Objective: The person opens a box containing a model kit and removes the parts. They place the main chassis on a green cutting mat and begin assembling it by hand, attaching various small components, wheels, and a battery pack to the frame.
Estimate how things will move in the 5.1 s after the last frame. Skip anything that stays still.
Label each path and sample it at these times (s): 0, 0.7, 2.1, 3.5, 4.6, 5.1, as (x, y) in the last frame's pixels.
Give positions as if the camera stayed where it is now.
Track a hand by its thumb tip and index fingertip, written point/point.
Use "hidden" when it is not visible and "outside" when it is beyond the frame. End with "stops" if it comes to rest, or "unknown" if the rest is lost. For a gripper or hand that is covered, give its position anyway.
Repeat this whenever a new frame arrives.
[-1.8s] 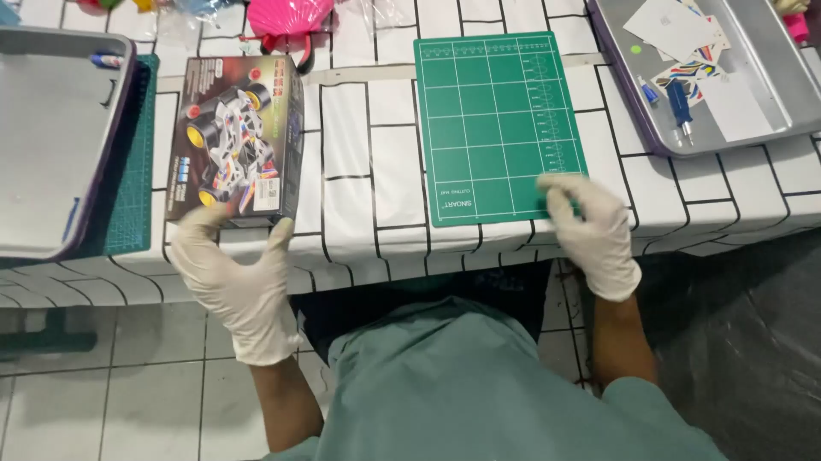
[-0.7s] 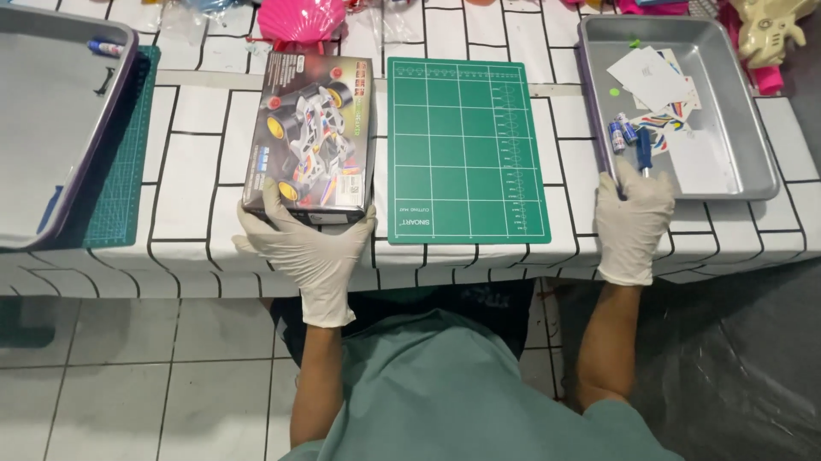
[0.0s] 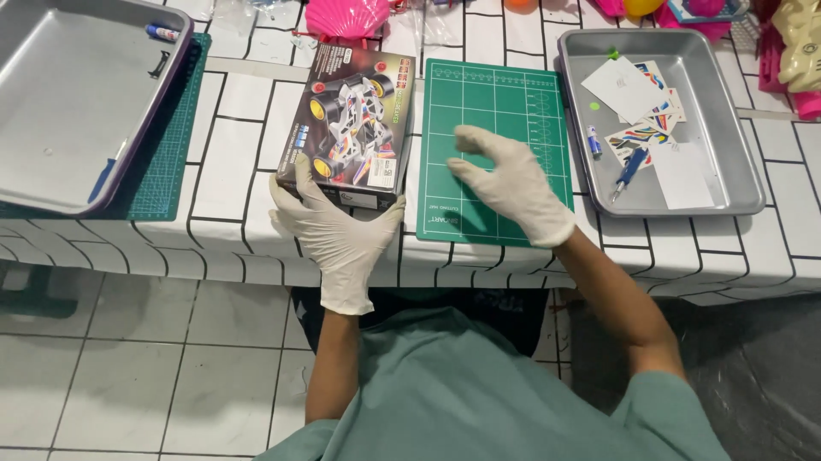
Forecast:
printed model kit box lid: (350, 123) (447, 93) (472, 60) (343, 7) (440, 72) (440, 76)
plain cardboard box base: hidden hidden (478, 109) (476, 74) (738, 108) (809, 129)
black model car chassis: hidden hidden hidden (491, 63) (744, 93) (789, 92)
yellow model car body shell: hidden hidden hidden (496, 88) (742, 117) (776, 121)
left hand: (410, 198)/(297, 155) (415, 150)/(389, 71) (424, 85)/(384, 23) (258, 31)/(274, 36) (358, 39)/(356, 35) (369, 63)/(370, 42)
right hand: (443, 167)/(455, 131) (559, 70)/(568, 73) (556, 70)/(564, 45) (564, 102)/(550, 112) (790, 155)/(784, 152) outside

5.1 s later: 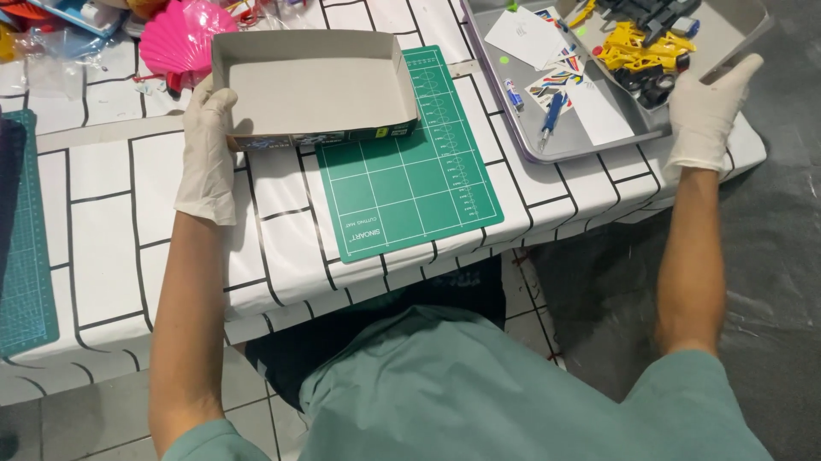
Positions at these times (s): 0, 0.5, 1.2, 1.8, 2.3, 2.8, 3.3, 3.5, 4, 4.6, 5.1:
printed model kit box lid: (316, 88) (327, 92) (334, 86) (355, 141) (356, 149) (251, 144) (217, 214) (207, 191) (199, 191) stops
plain cardboard box base: (673, 45) (667, 25) (552, 32) (340, 82) (346, 100) (249, 137) (214, 209) (204, 183) (195, 184) stops
white paper card: hidden hidden (588, 90) (588, 90) (588, 90) (595, 74) (600, 75) (602, 73) (458, 135) (210, 173) (210, 199)
black model car chassis: (648, 13) (517, 60) stops
yellow model car body shell: (641, 49) (589, 78) stops
left hand: (230, 98)/(225, 73) (247, 118)/(220, 68) (251, 105)/(228, 65) (252, 95)/(234, 58) (306, 175)/(289, 162) (300, 193)/(289, 227) (326, 217)/(303, 252) (323, 202)/(278, 240) (414, 169)/(427, 153) (193, 200)/(200, 178) (313, 220)/(287, 212)
right hand: (698, 80)/(765, 57) (692, 60)/(735, 45) (642, 38)/(679, 12) (430, 44)/(431, 64) (445, 69)/(446, 65) (599, 75)/(623, 87) (619, 83)/(621, 65) (628, 82)/(626, 55) (471, 140)/(479, 108) (531, 96)/(529, 90) (579, 109)/(571, 110)

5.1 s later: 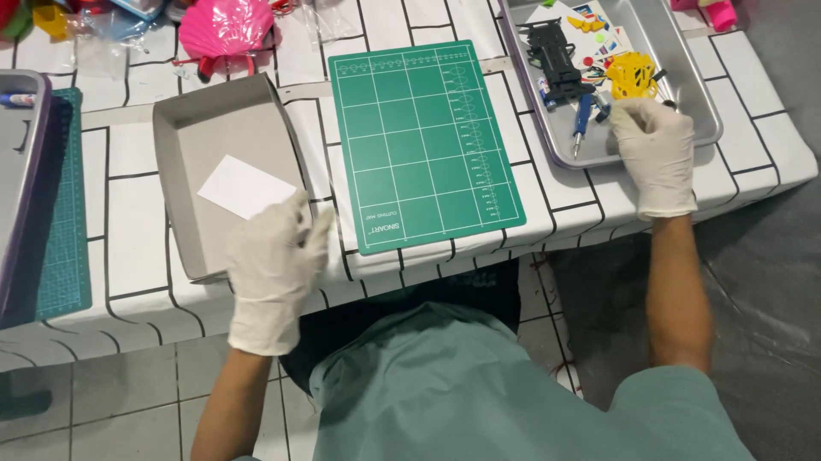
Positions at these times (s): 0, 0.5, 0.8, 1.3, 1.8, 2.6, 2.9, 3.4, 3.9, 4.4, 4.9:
black model car chassis: (554, 60) (554, 60) (556, 57) outside (438, 135) (413, 165) (414, 159) (410, 155) (417, 159) (416, 166) (415, 169)
left hand: (334, 210)/(309, 200) (342, 220)/(305, 185) (433, 176)/(398, 174) (423, 150)/(404, 154) (437, 183)/(399, 136) (413, 167)/(416, 121) (413, 166)/(405, 119) (422, 162)/(372, 101) (425, 165)/(384, 109) stops
right hand: (615, 112)/(606, 113) (612, 91)/(617, 79) (560, 93)/(571, 61) outside/(641, 3) (471, 73)/(474, 119) (616, 115)/(613, 106) (622, 104)/(598, 92) (604, 101)/(603, 99) (437, 125)/(438, 108) (403, 134)/(406, 137) (402, 146)/(405, 145)

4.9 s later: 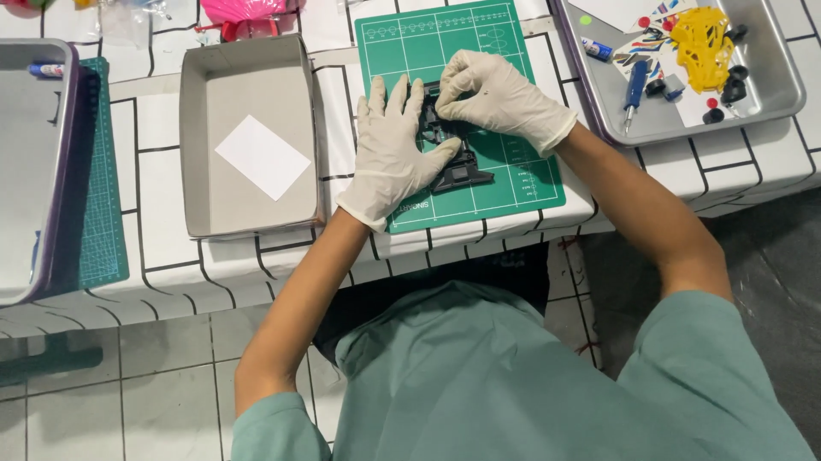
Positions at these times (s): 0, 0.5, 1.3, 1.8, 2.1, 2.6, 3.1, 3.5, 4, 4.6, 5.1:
yellow model car body shell: (702, 47) (702, 47) (702, 47) (704, 28) (670, 8) (600, 20) stops
small metal contact piece: hidden hidden hidden hidden hidden hidden hidden hidden hidden (482, 91) (442, 106)
right hand: (436, 116)/(440, 115) (450, 100)/(443, 104) (737, 66)/(736, 56) (679, 74)/(709, 39) (663, 54)/(689, 5) (696, 23)/outside (695, 23)/(680, 25) (682, 39)/(666, 39) (609, 21)/(590, 21) (489, 91)/(476, 85) (450, 99)/(431, 97)

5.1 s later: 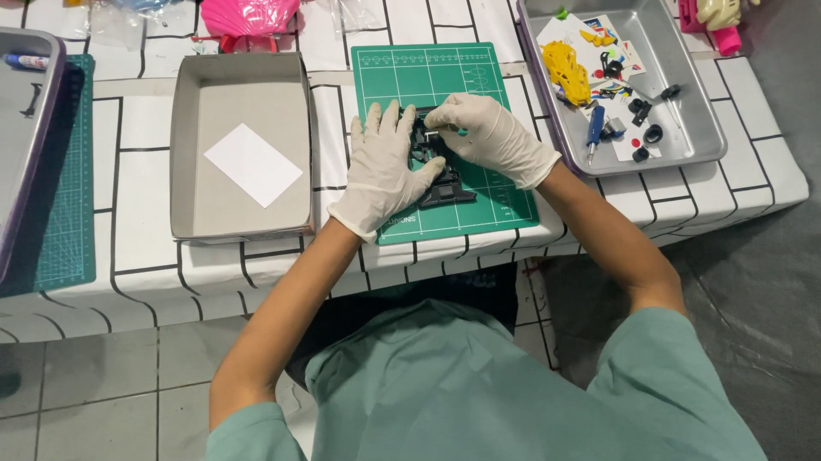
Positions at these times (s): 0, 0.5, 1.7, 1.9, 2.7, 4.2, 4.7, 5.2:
left hand: (444, 165)/(411, 108) (439, 166)/(410, 108) (441, 166)/(412, 109) (443, 166)/(412, 111) (445, 167)/(413, 109) (442, 165)/(409, 100) (445, 154)/(408, 99) (444, 147)/(403, 97)
right hand: (440, 126)/(423, 123) (441, 130)/(428, 128) (438, 136)/(423, 132) (444, 140)/(426, 131) (448, 139)/(419, 125) (474, 105)/(445, 83) (624, 82)/(611, 87) (626, 127)/(619, 129)

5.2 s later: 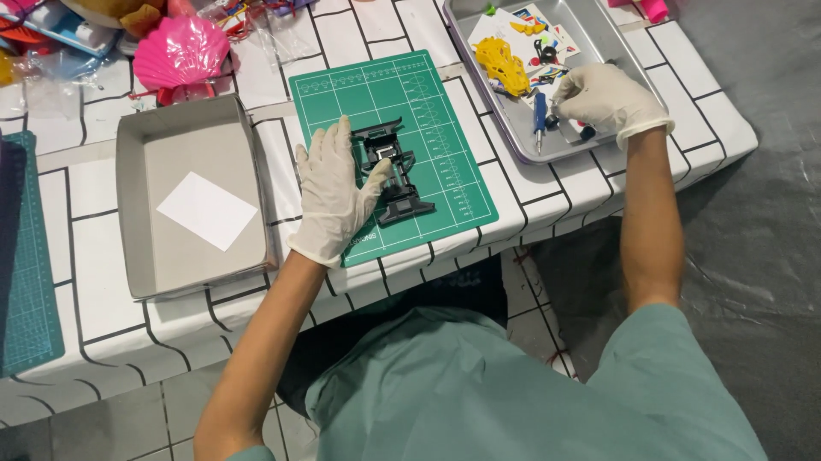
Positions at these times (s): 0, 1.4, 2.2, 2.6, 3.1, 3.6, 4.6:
yellow model car body shell: (502, 65) (507, 55) (533, 36) stops
small grey and blue motor: (561, 113) hidden hidden (634, 59) hidden hidden (613, 97)
left hand: (389, 160)/(341, 118) (389, 161)/(345, 119) (388, 162)/(346, 120) (389, 156)/(347, 117) (386, 171)/(349, 131) (379, 184)/(343, 145) (389, 200)/(351, 154)
right hand: (563, 110)/(558, 112) (532, 62)/(528, 59) (584, 46)/(573, 33) (630, 68)/(606, 60) (636, 73)/(631, 54) (644, 115)/(641, 125) (618, 109)/(610, 107)

